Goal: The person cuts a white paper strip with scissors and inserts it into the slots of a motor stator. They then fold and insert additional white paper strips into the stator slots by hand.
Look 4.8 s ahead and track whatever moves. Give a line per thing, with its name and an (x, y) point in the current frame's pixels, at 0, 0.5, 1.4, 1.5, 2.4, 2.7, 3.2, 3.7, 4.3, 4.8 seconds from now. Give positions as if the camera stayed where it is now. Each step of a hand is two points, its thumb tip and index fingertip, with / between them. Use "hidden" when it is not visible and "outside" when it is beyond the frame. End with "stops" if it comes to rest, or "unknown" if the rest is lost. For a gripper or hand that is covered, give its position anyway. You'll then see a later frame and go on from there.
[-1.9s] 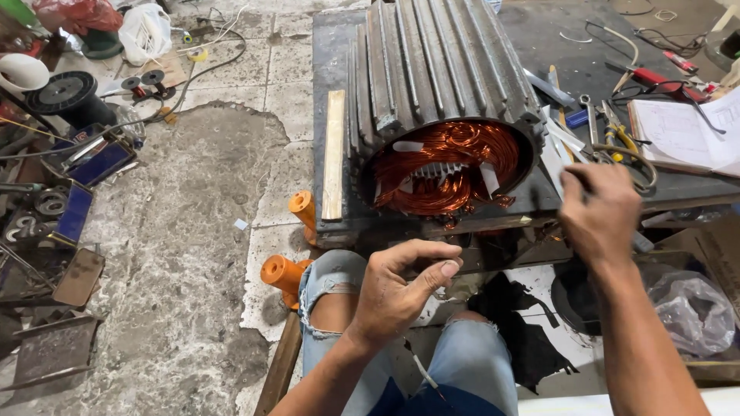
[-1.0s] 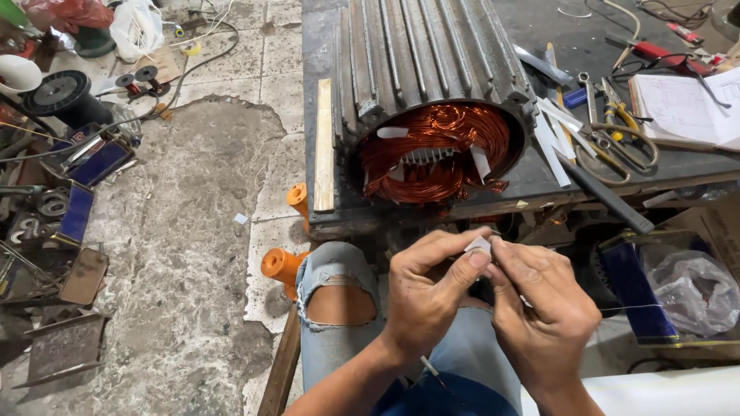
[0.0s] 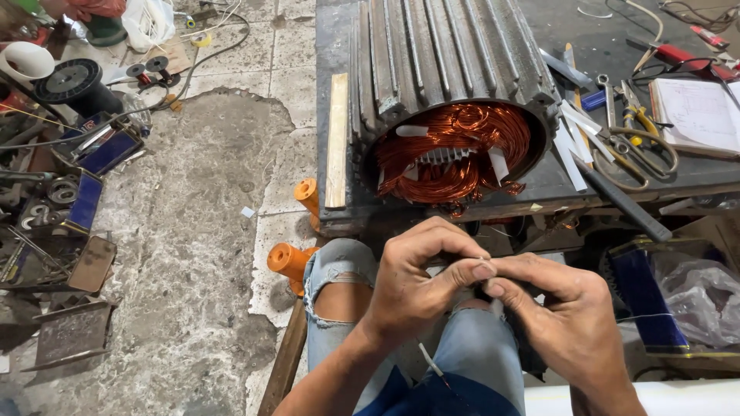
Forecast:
white paper strip: (486, 263) (485, 266) (477, 258) (484, 253) (490, 269) (483, 271) (476, 267) (483, 266) (496, 271) (492, 299)
left hand: (495, 270)/(487, 260) (504, 274)/(498, 268) (501, 262)/(498, 259) (506, 265)/(498, 253) (508, 277)/(500, 272) (509, 279)/(500, 272) (510, 276)/(501, 275) (507, 275)/(501, 265) (498, 277)/(496, 247) (490, 308)/(487, 292)
right hand: (486, 287)/(479, 270) (490, 288)/(484, 274) (492, 287)/(491, 267) (500, 275)/(499, 266) (499, 292)/(497, 273) (503, 293)/(498, 277) (500, 293)/(497, 279) (495, 285)/(497, 266) (497, 282)/(504, 262) (479, 306)/(489, 296)

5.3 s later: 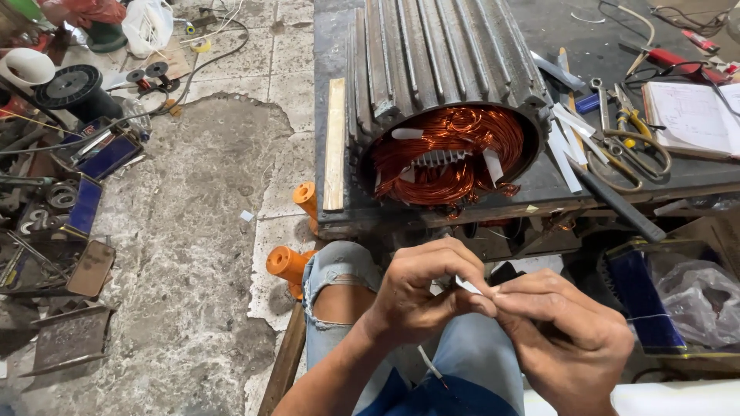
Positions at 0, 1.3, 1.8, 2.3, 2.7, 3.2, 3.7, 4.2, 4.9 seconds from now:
white paper strip: (473, 289) (461, 288) (459, 286) (451, 279) (436, 278) (438, 279) (442, 282) (453, 282) (482, 280)
left hand: (493, 312)/(487, 290) (465, 296)/(470, 291) (468, 298)/(465, 281) (470, 295)/(458, 277) (467, 298)/(464, 282) (477, 299)/(460, 284) (478, 306)/(474, 289) (484, 303)/(479, 297) (486, 267)/(500, 261)
right hand: (483, 304)/(493, 298) (469, 308)/(474, 294) (468, 301)/(475, 287) (470, 294)/(477, 280) (458, 299)/(468, 285) (456, 292)/(468, 285) (462, 300)/(478, 296) (471, 309)/(471, 306) (501, 307)/(499, 294)

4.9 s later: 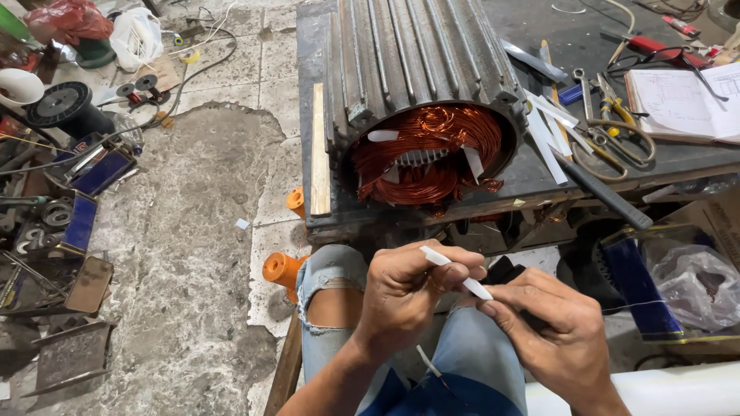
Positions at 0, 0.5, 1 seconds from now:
white paper strip: (462, 278) (503, 268) (515, 157)
left hand: (463, 266)/(478, 258) (464, 274)/(464, 229) (378, 280)/(366, 256)
right hand: (484, 304)/(482, 291) (524, 290)/(523, 276) (515, 161)/(536, 147)

